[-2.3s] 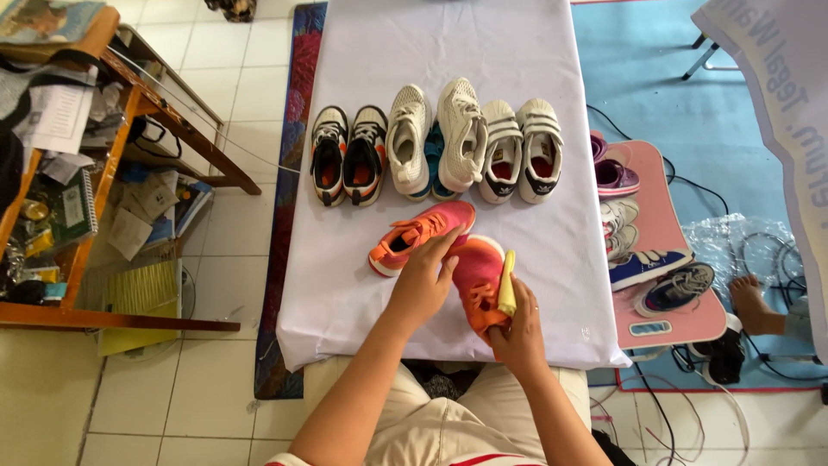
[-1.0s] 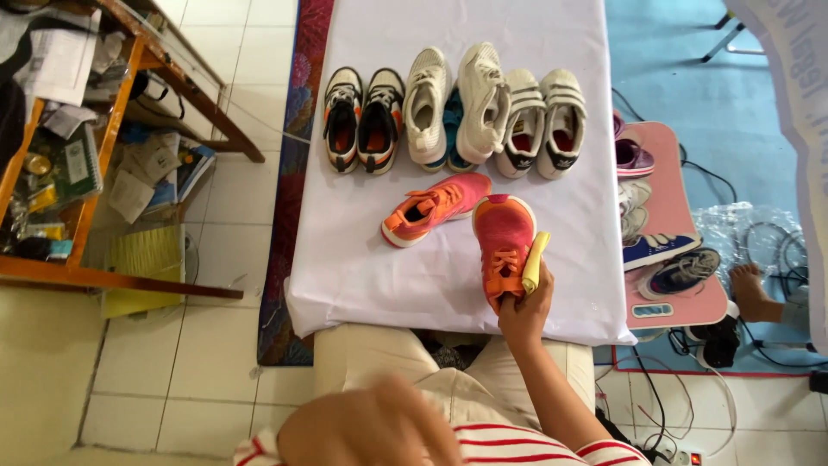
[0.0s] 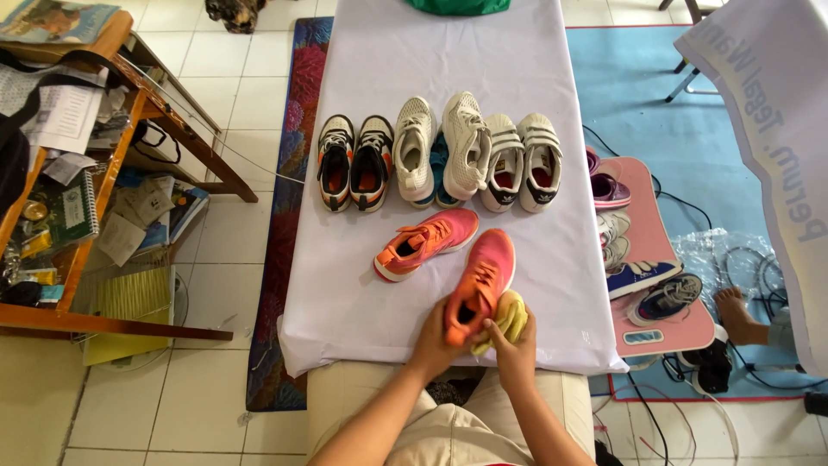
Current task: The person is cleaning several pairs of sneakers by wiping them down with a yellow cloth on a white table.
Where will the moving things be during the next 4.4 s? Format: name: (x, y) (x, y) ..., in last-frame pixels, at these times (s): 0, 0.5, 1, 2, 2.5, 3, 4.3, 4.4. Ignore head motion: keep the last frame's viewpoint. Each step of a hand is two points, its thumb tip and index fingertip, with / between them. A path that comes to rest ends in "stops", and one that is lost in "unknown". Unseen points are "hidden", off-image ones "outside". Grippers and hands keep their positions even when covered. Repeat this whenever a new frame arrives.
pink and orange sneaker: (480, 285) (444, 289) (457, 300) (463, 308) (462, 292) (452, 287) (460, 285) (463, 285)
yellow cloth: (506, 318) (546, 303) (495, 302) (504, 299) (498, 285) (476, 296) (469, 308) (463, 315)
left hand: (486, 334)/(471, 301) (416, 298)/(422, 285) (422, 294)/(428, 290) (429, 308)/(428, 298) (424, 303)/(404, 270) (434, 299)/(418, 264) (426, 295)/(415, 267) (423, 295)/(415, 267)
right hand: (488, 322)/(514, 302) (547, 313)/(552, 313) (499, 328)/(483, 301) (513, 325)/(505, 294) (502, 302)/(502, 280) (483, 325)/(467, 291) (461, 333)/(446, 305) (461, 339)/(442, 313)

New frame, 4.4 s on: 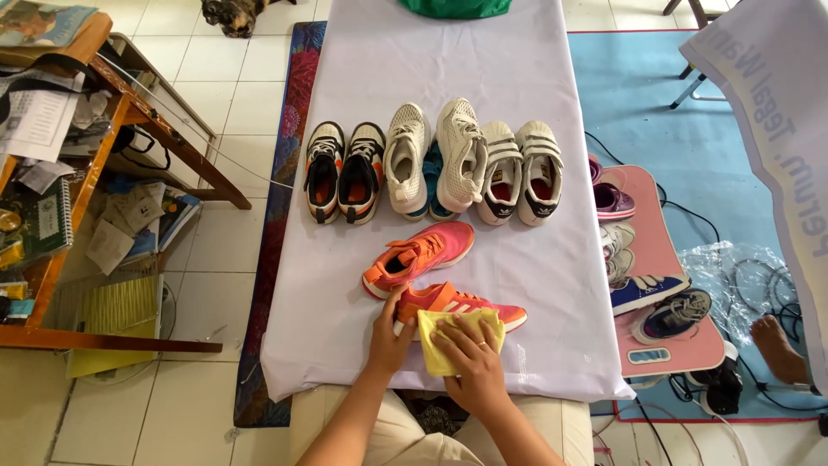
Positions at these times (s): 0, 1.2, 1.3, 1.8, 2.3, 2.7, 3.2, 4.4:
yellow cloth: (455, 338) (460, 340) (460, 339) (460, 340) (458, 344) (500, 320) (502, 317) (478, 335)
left hand: (413, 315)/(405, 284) (349, 327)/(362, 307) (349, 327)/(361, 306) (346, 308)/(362, 300) (412, 322)/(401, 301) (413, 324)/(401, 302) stops
right hand: (453, 364)/(433, 337) (450, 356)/(437, 338) (450, 356)/(437, 338) (450, 357)/(438, 338) (459, 364)/(440, 341) (516, 339)/(512, 311) (512, 339)/(509, 308) (471, 359)/(463, 330)

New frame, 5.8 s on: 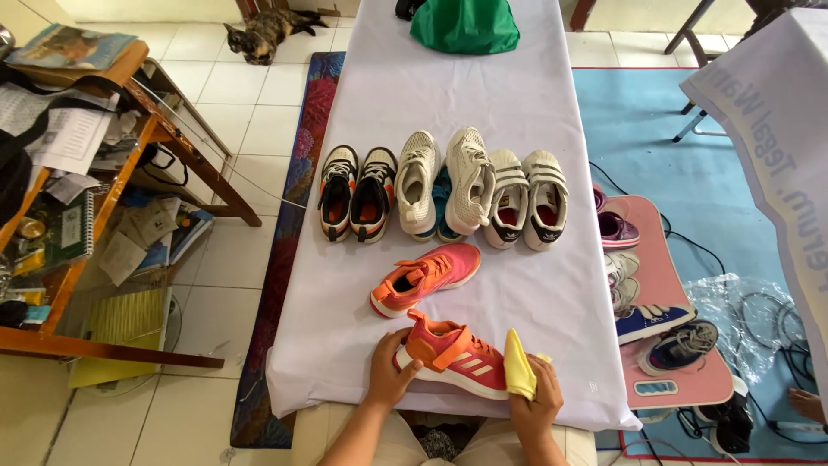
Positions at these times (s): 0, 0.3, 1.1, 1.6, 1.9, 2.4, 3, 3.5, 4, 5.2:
pink and orange sneaker: (459, 359) (462, 358) (456, 332) (462, 335) (453, 338) (456, 334) (451, 336) (458, 331) (456, 335) (450, 337)
yellow cloth: (520, 366) (527, 360) (540, 350) (537, 341) (492, 303) (478, 335) (492, 301) (505, 361) (505, 313) (468, 314)
left hand: (421, 360)/(415, 331) (426, 364)/(425, 348) (431, 365)/(415, 323) (449, 367)/(428, 332) stops
right hand: (522, 381)/(523, 358) (528, 382)/(529, 358) (539, 364)/(545, 352) (536, 359)/(540, 345) (495, 322)/(498, 295) (480, 359)/(483, 366) (490, 317)/(494, 292) (507, 381)/(512, 369) (496, 332)/(510, 303) (470, 331)/(470, 303)

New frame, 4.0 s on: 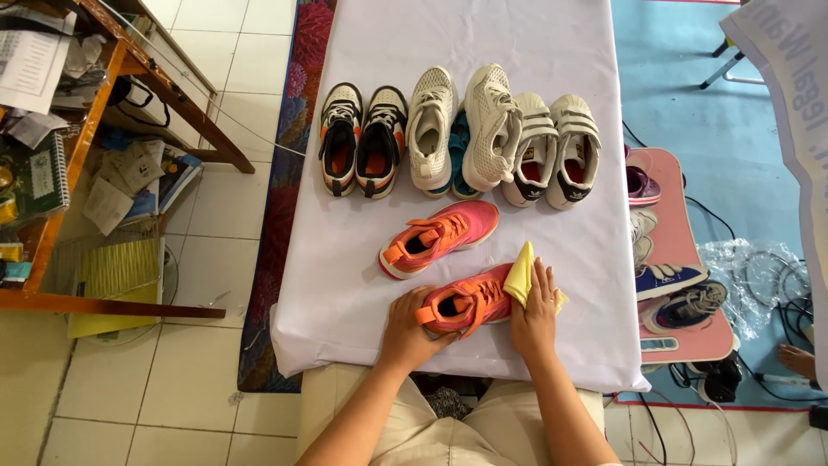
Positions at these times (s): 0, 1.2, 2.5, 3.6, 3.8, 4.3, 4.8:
yellow cloth: (523, 276) (485, 277) (525, 279) (493, 267) (492, 294) (505, 269) (513, 290)
right hand: (513, 295)/(530, 265) (487, 295)/(487, 265) (530, 312)/(535, 268) (496, 287)/(489, 254) (496, 311)/(489, 279) (506, 287)/(508, 253) (518, 319)/(520, 273)

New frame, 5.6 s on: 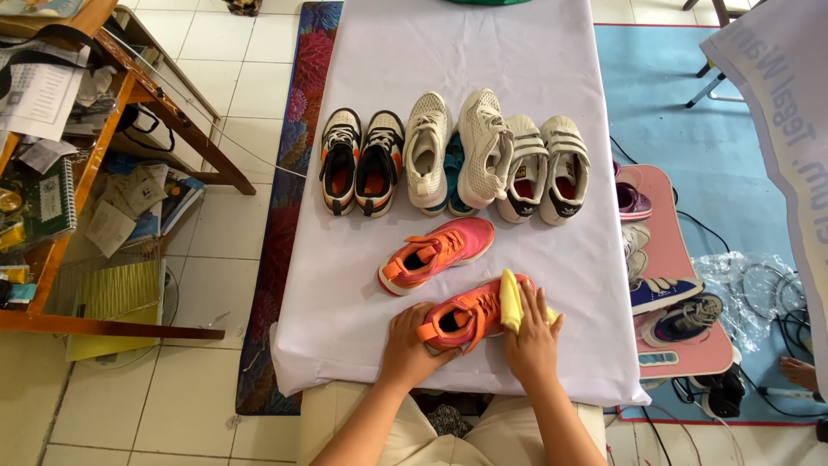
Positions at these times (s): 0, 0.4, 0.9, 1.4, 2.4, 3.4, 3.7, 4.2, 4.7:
yellow cloth: (514, 302) (487, 294) (504, 278) (505, 308) (509, 279) (491, 306) (520, 298) (490, 315) (515, 282)
right hand: (513, 325)/(520, 285) (488, 313)/(484, 275) (500, 295)/(513, 263) (503, 328)/(512, 291) (504, 292)/(518, 264) (491, 321)/(489, 285) (521, 324)/(534, 285) (488, 334)/(487, 295) (511, 297)/(530, 269)

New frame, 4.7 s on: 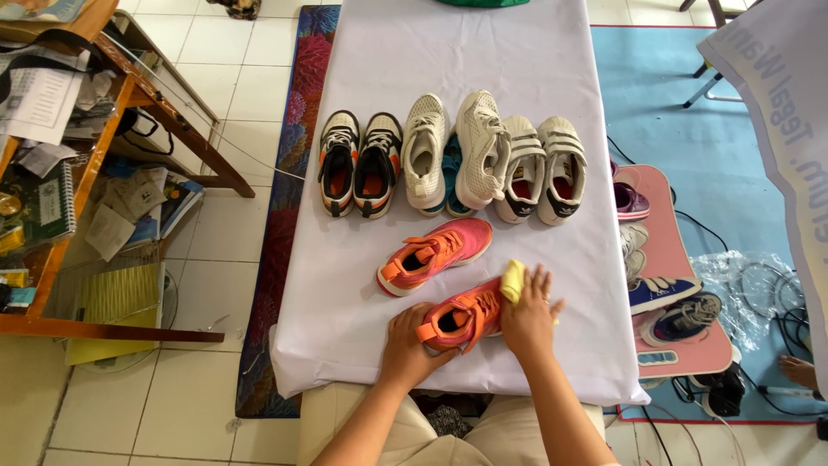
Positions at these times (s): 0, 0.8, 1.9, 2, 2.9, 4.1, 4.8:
pink and orange sneaker: (472, 316) (471, 316) (473, 313) (473, 313) (475, 312) (495, 319) (499, 320)
yellow cloth: (514, 281) (507, 281) (491, 315) (505, 311) (524, 290) (561, 321) (431, 347)
right hand: (510, 296)/(528, 268) (505, 296)/(513, 265) (492, 340)/(495, 299) (507, 336)/(514, 296) (521, 313)/(539, 277) (553, 332)/(576, 312) (436, 381)/(426, 329)

